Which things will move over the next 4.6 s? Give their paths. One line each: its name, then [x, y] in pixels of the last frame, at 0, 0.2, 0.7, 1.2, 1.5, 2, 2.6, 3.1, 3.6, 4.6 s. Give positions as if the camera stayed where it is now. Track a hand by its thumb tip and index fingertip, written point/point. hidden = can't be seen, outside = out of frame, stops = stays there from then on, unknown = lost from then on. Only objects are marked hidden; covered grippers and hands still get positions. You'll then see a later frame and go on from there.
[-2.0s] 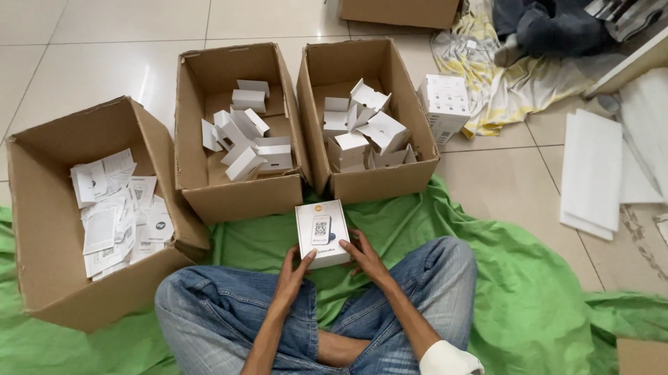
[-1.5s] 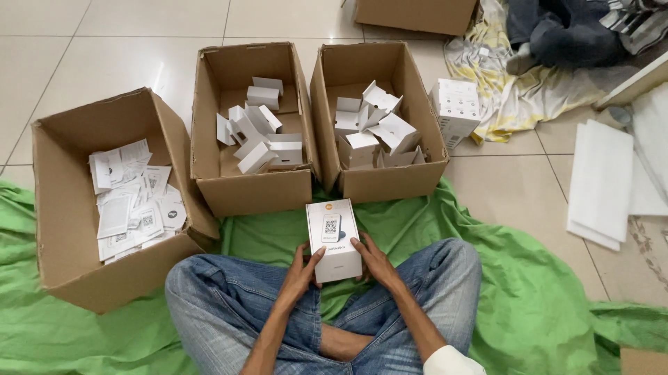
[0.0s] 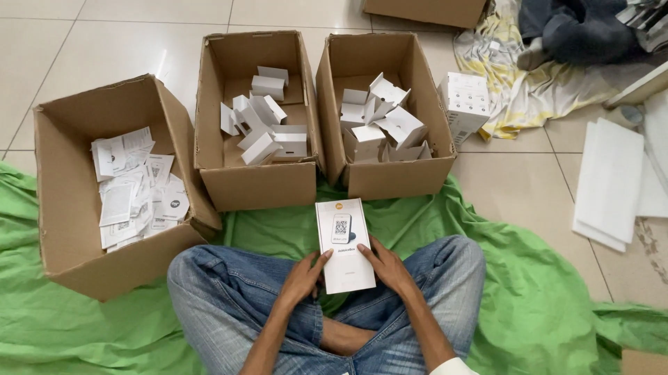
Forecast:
white JioVoiceBox product box: [343, 240] [345, 242] [345, 237] [341, 227] [341, 238] [342, 235] [335, 237] [339, 240] [340, 242] [333, 230]
white cardboard insert with round hole: hidden hidden hidden hidden hidden [342, 240] [336, 248] [341, 256] [404, 144] [369, 116]
white cardboard insert with slot: hidden hidden hidden hidden hidden hidden hidden hidden [343, 252] [334, 234]
left hand: [330, 253]/[322, 254] [332, 262]/[325, 290] [298, 237]/[326, 256] [329, 248]/[322, 230] [328, 265]/[324, 261] [324, 225]/[319, 191] [333, 261]/[327, 238] [335, 274]/[333, 231] [339, 265]/[329, 232] [323, 261]/[330, 247]
right hand: [361, 246]/[366, 235] [364, 257]/[369, 256] [392, 222]/[364, 229] [349, 245]/[359, 246] [363, 266]/[367, 259] [370, 282]/[353, 269] [349, 266]/[342, 233] [355, 269]/[348, 237] [408, 167]/[436, 144] [349, 253]/[339, 242]

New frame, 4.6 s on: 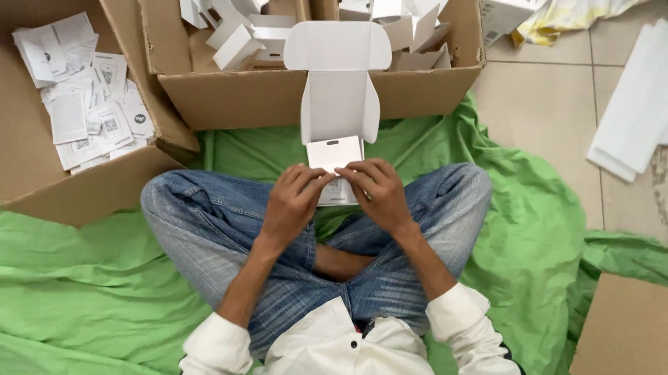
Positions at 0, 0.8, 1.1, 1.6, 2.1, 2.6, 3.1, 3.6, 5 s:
white cardboard insert with slot: [335, 156] [200, 32] stops
white booklets with QR code: [337, 192] [337, 192] [336, 179] hidden hidden hidden hidden [334, 198] [304, 146]
left hand: [322, 188]/[331, 174] [296, 163]/[291, 135] [331, 178]/[336, 154] [334, 174]/[331, 158] [332, 182]/[331, 167] [333, 188]/[330, 173] [332, 182]/[329, 170] [338, 191]/[333, 181] [300, 156]/[297, 150]
right hand: [351, 181]/[341, 168] [335, 148]/[329, 139] [343, 170]/[339, 157] [341, 182]/[335, 147] [341, 186]/[331, 146] [340, 191]/[327, 148] [343, 188]/[329, 150] [348, 189]/[339, 147] [341, 175]/[337, 157]

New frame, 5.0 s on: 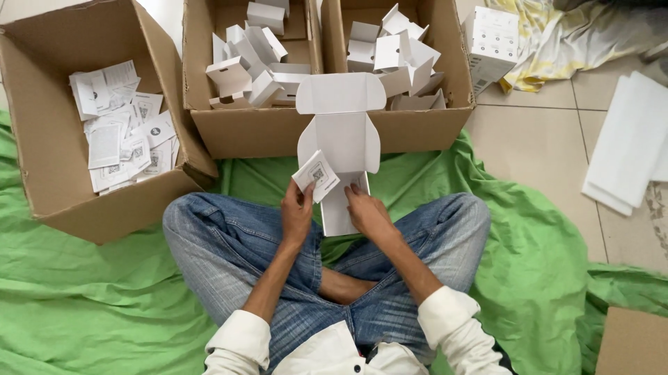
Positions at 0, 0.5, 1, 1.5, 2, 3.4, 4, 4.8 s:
white booklets with QR code: [316, 177] [324, 182] [322, 181] [340, 209] [339, 208] [340, 209] [339, 209] [245, 179]
left hand: [312, 186]/[310, 181] [318, 189]/[316, 183] [318, 188]/[316, 183] [334, 200]/[337, 193] [335, 200]/[337, 191] [337, 205]/[337, 196] [337, 206]/[337, 197] [230, 186]/[228, 178]
right hand: [350, 204]/[346, 188] [349, 215]/[343, 211] [338, 227]/[336, 218] [339, 204]/[341, 186] [342, 202]/[360, 171] [349, 203]/[349, 195] [347, 206]/[349, 197] [247, 178]/[241, 163]

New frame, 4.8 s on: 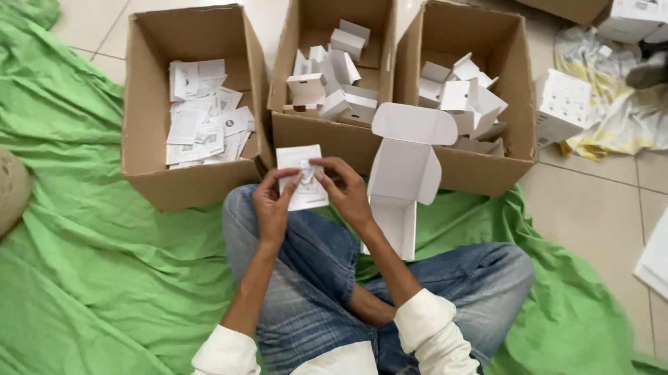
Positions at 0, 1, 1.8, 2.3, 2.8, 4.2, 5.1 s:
white booklets with QR code: [303, 177] [203, 137] stops
left hand: [297, 179]/[297, 171] [386, 183]/[369, 159] [378, 232]/[387, 183] [387, 230]/[373, 189] [375, 230]/[365, 203] [381, 199]/[371, 177] [382, 242]/[366, 200]
right hand: [316, 175]/[314, 160] [424, 189]/[446, 166] [420, 221]/[429, 189] [406, 230]/[420, 195] [408, 237]/[420, 218] [413, 208]/[425, 186] [414, 231]/[417, 216]

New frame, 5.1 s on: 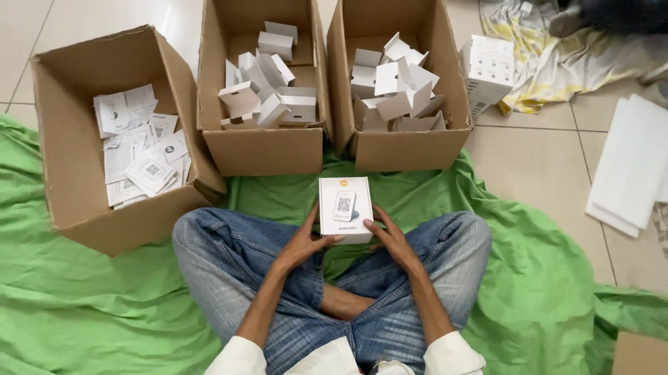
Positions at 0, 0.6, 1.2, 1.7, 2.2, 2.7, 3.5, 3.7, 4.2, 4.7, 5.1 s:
white JioVoiceBox product box: [345, 209] [333, 199] [80, 366] outside outside outside hidden hidden hidden hidden hidden
left hand: [339, 241]/[318, 201] [323, 240]/[299, 197] outside/[101, 372] outside outside outside outside outside outside outside outside
right hand: [369, 222]/[372, 205] [354, 230]/[365, 192] [135, 354]/[112, 318] outside outside outside unknown

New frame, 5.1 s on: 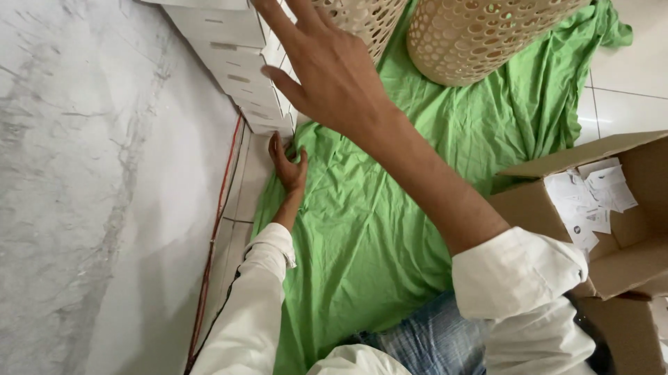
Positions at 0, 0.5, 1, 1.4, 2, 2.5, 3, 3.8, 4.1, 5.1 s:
left hand: [302, 148]/[276, 131] [331, 167]/[320, 153] [502, 257]/[513, 234] outside outside outside outside outside outside outside
right hand: [270, 68]/outside [383, 212]/[388, 154] [512, 262]/[556, 226] outside outside outside outside outside outside outside

